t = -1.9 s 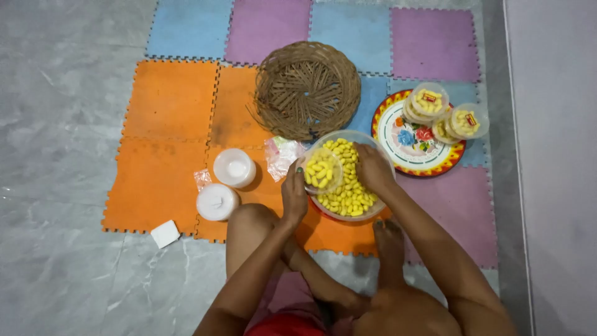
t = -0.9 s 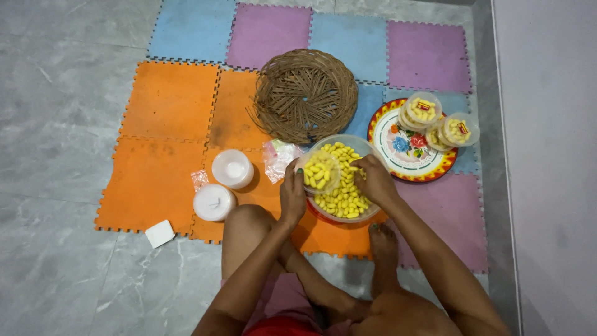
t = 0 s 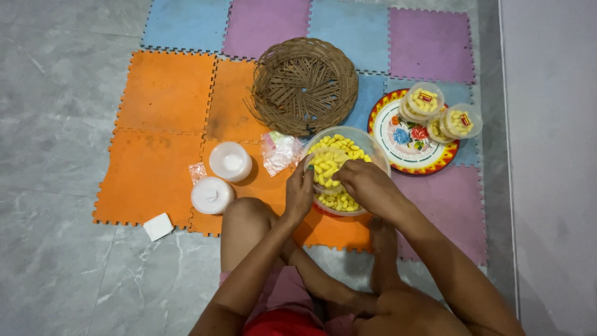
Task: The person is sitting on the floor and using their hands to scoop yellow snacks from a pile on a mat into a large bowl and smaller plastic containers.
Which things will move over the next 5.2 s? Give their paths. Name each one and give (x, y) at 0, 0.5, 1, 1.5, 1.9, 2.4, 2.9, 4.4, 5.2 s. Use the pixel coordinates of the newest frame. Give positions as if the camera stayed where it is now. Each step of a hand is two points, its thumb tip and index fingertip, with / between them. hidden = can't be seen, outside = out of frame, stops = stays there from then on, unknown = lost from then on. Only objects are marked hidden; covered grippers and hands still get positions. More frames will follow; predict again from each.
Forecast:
small clear plastic tub of yellow snacks: (328, 169) (325, 170) (298, 164) (307, 173) (310, 177) (313, 179) (316, 183) (327, 188) (316, 185)
left hand: (310, 168)/(312, 155) (314, 170)/(314, 154) (277, 163)/(278, 147) (294, 173)/(296, 155) (295, 174)/(297, 158) (299, 178)/(300, 163) (298, 180)/(300, 166) (308, 185)/(309, 170) (296, 181)/(296, 168)
right hand: (344, 182)/(338, 182) (369, 164)/(359, 158) (375, 163)/(367, 154) (365, 171)/(354, 158) (362, 168)/(354, 161) (360, 169)/(357, 167) (357, 169)/(354, 165) (339, 173)/(332, 164) (356, 171)/(352, 166)

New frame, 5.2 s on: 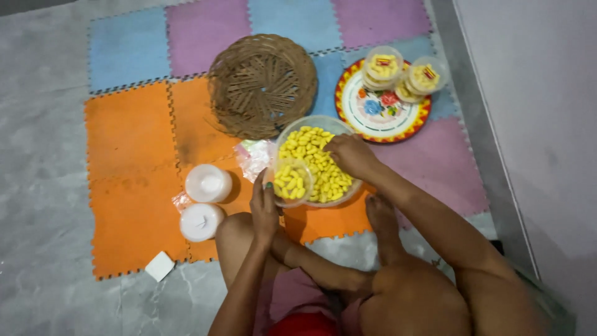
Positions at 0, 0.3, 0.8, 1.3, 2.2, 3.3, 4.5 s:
small clear plastic tub of yellow snacks: (290, 183) (288, 182) (288, 182) (290, 183) (293, 183) (281, 182) (274, 180)
left hand: (268, 185)/(266, 172) (266, 184)/(264, 171) (265, 185)/(264, 171) (268, 186)/(266, 171) (272, 186)/(269, 172) (258, 186)/(256, 174) (254, 185)/(250, 171)
right hand: (331, 156)/(325, 152) (325, 164)/(319, 160) (325, 168)/(320, 161) (326, 170)/(323, 164) (303, 164)/(299, 152) (316, 159)/(311, 153) (307, 167)/(300, 156)

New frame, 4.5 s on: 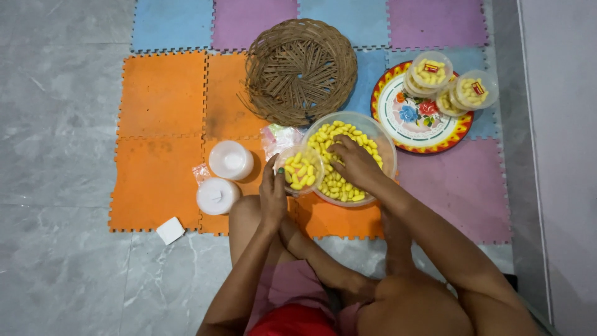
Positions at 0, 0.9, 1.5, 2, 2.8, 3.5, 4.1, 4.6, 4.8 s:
small clear plastic tub of yellow snacks: (300, 169) (304, 173) (313, 173) (321, 174) (300, 167) (300, 168) (304, 170) (310, 175) (317, 178)
left hand: (280, 170)/(278, 156) (282, 174)/(280, 159) (293, 174)/(290, 158) (301, 176)/(297, 159) (281, 171)/(278, 154) (280, 171)/(276, 156) (283, 172)/(279, 157) (292, 173)/(293, 156) (297, 175)/(300, 157)
right hand: (334, 163)/(329, 150) (346, 172)/(340, 162) (360, 165)/(355, 145) (328, 185)/(323, 177) (355, 154)/(348, 150) (346, 175)/(345, 169) (348, 177)/(346, 169) (323, 181)/(322, 174) (316, 187)/(315, 182)

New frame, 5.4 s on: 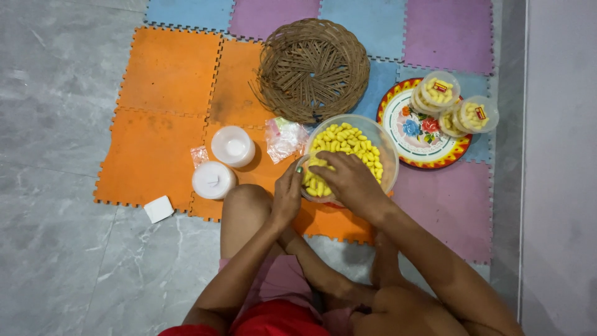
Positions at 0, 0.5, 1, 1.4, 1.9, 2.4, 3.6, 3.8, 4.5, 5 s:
small clear plastic tub of yellow snacks: (321, 177) (305, 167) (305, 168) (306, 168) (314, 172) (318, 176) (310, 172) (300, 166) (301, 169) (305, 170)
left hand: (301, 170)/(310, 155) (286, 163)/(291, 147) (283, 163)/(287, 150) (284, 164)/(287, 151) (293, 167)/(297, 152) (298, 170)/(302, 154) (290, 166)/(297, 152) (279, 161)/(285, 146) (281, 163)/(288, 149) (285, 166)/(291, 150)
right hand: (323, 176)/(312, 171) (372, 142)/(363, 135) (350, 168)/(343, 159) (350, 175)/(348, 162) (350, 177)/(349, 169) (365, 152)/(365, 145) (362, 143)/(355, 134) (367, 147)/(361, 138) (341, 166)/(334, 156) (345, 168)/(339, 158)

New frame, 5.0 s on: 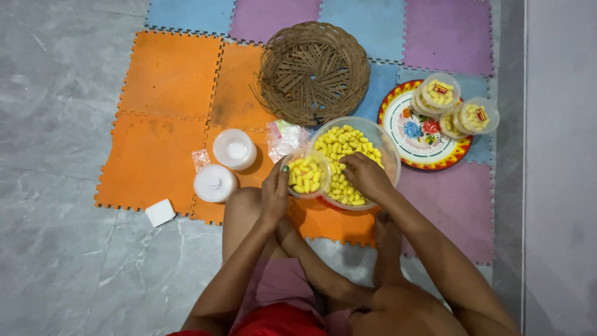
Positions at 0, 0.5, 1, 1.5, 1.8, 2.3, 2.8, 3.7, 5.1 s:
small clear plastic tub of yellow snacks: (307, 174) (309, 176) (310, 176) (322, 180) (323, 180) (321, 180) (301, 168) (309, 174) (312, 176)
left hand: (286, 169)/(292, 153) (289, 169)/(294, 154) (291, 169)/(296, 155) (301, 174)/(307, 158) (305, 174)/(310, 158) (303, 174)/(308, 158) (277, 164)/(281, 150) (289, 168)/(293, 153) (293, 170)/(297, 156)
right hand: (346, 170)/(340, 161) (348, 173)/(343, 160) (346, 164)/(341, 151) (319, 186)/(315, 177) (323, 184)/(320, 177) (335, 173)/(329, 167) (364, 156)/(361, 150) (348, 179)/(344, 165) (353, 169)/(350, 159)

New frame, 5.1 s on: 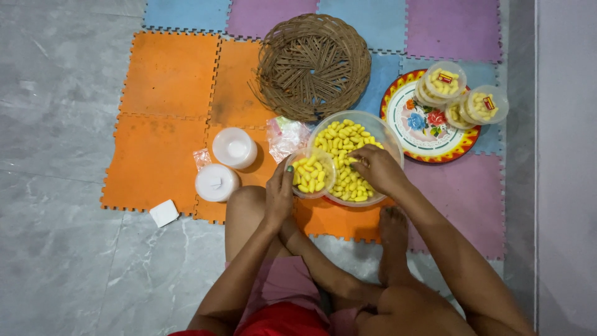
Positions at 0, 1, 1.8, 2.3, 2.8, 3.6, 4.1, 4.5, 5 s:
left hand: (290, 168)/(296, 153) (295, 169)/(299, 154) (281, 165)/(284, 150) (286, 167)/(289, 153) (287, 168)/(289, 154) (289, 167)/(292, 154) (288, 168)/(290, 154) (290, 169)/(292, 155) (297, 171)/(300, 155)
right hand: (354, 164)/(350, 155) (324, 169)/(318, 159) (360, 180)/(353, 174) (359, 179)/(352, 173) (362, 183)/(361, 177) (360, 187)/(363, 178) (361, 185)/(365, 178) (360, 172)/(364, 166) (339, 180)/(342, 173)

